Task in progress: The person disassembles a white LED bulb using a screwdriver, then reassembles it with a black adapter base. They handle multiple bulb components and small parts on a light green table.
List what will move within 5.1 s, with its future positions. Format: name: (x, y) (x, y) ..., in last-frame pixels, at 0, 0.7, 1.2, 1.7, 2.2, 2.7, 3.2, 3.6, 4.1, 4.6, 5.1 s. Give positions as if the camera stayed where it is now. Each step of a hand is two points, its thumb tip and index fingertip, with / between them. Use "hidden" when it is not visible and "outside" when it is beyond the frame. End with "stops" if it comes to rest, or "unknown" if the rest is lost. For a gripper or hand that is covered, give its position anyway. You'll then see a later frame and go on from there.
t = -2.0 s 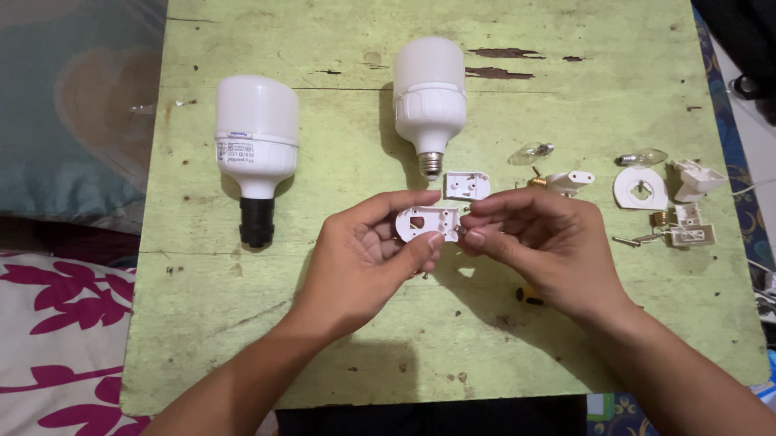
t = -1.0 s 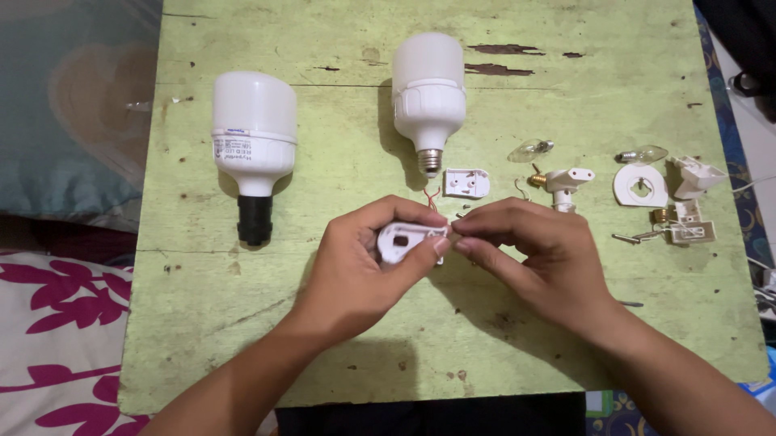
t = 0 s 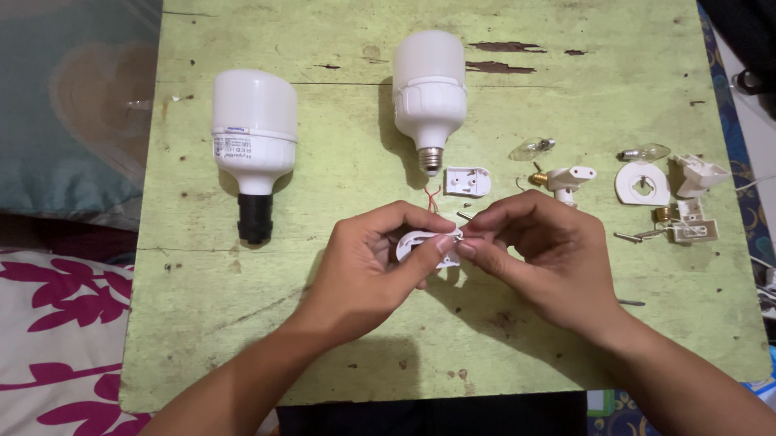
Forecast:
white plastic plug housing half with square hole: (428, 248) (409, 260) (414, 263) (418, 263) (399, 251) (409, 260) (410, 259) (396, 248) (380, 219) (405, 241) (418, 253)
metal plug pin: (458, 237) (443, 239) (446, 242) (452, 241) (437, 229) (444, 242) (448, 241) (433, 226) (415, 189) (448, 219) (457, 236)
left hand: (443, 247)/(451, 232) (417, 235)/(417, 229) (421, 238)/(421, 237) (427, 241)/(431, 242) (405, 228)/(410, 227) (419, 235)/(424, 236) (424, 235)/(423, 237) (405, 224)/(408, 223) (387, 197)/(391, 190) (419, 229)/(425, 220) (437, 245)/(444, 231)
right hand: (477, 250)/(480, 229) (460, 259)/(465, 223) (467, 254)/(467, 230) (470, 245)/(467, 230) (481, 232)/(471, 197) (458, 247)/(458, 231) (462, 243)/(461, 232) (471, 230)/(467, 204) (485, 269)/(481, 250) (491, 248)/(489, 235) (477, 248)/(472, 233)

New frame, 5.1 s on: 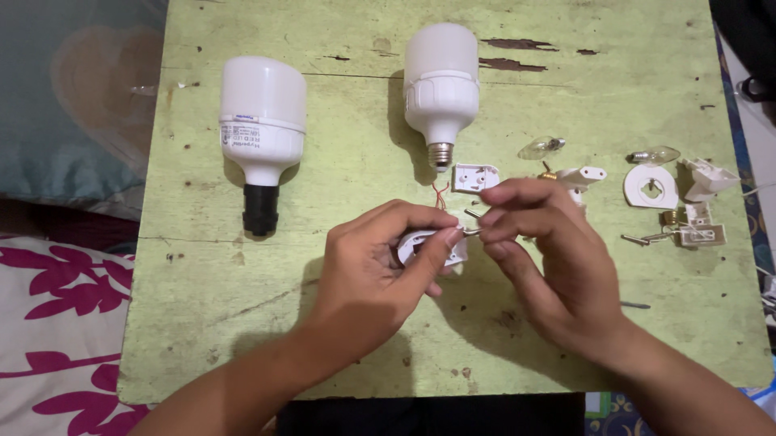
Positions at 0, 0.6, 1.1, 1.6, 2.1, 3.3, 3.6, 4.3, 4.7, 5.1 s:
white plastic plug housing half with square hole: (432, 248) (438, 243) (440, 242) (440, 245) (438, 248) (462, 243) (462, 257) (441, 211) (428, 201) (426, 205)
metal plug pin: (472, 233) (467, 226) hidden hidden hidden hidden hidden (478, 218) (475, 214) (475, 197)
left hand: (452, 241)/(459, 227) (451, 242)/(466, 219) (454, 244)/(467, 219) (454, 246)/(468, 215) (453, 246)/(466, 216) (481, 285)/(481, 215) (483, 286)/(482, 222) (455, 245)/(447, 171) (441, 232)/(430, 145) (437, 236)/(430, 172)
right hand: (491, 245)/(487, 230) (483, 246)/(477, 235) (484, 245)/(476, 231) (484, 240)/(479, 224) (483, 239)/(476, 224) (494, 224)/(503, 216) (485, 229)/(495, 210) (517, 211)/(511, 205) (534, 297)/(537, 249) (503, 229)/(504, 214)

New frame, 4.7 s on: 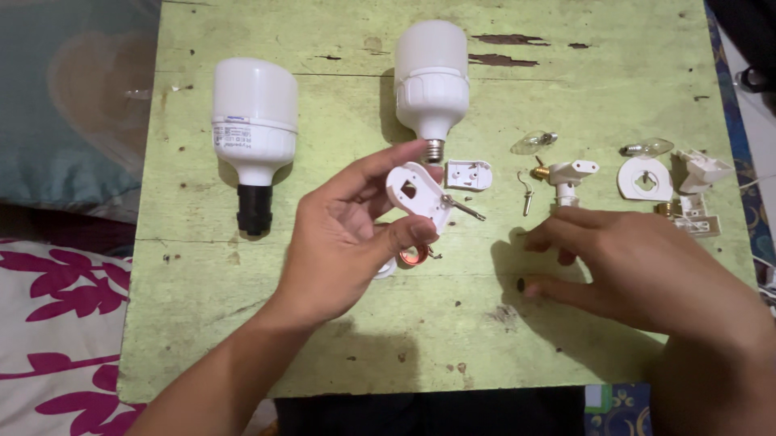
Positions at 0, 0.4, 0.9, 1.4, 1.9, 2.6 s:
metal plug pin: (467, 210) (467, 192) (465, 191) stops
metal plug pin: (527, 202) (527, 202) (527, 202) (534, 230) (522, 221) (501, 205)
left hand: (433, 228)/(421, 141) (429, 232)/(421, 168) (428, 235)/(416, 175) (428, 233)/(416, 173) (428, 233)/(417, 173) (428, 229)/(411, 169)
right hand: (530, 292)/(533, 245) (497, 225)/(498, 209) (535, 245)/(536, 201) (536, 246)/(539, 217) (506, 234)/(509, 203) (513, 222)/(523, 213)

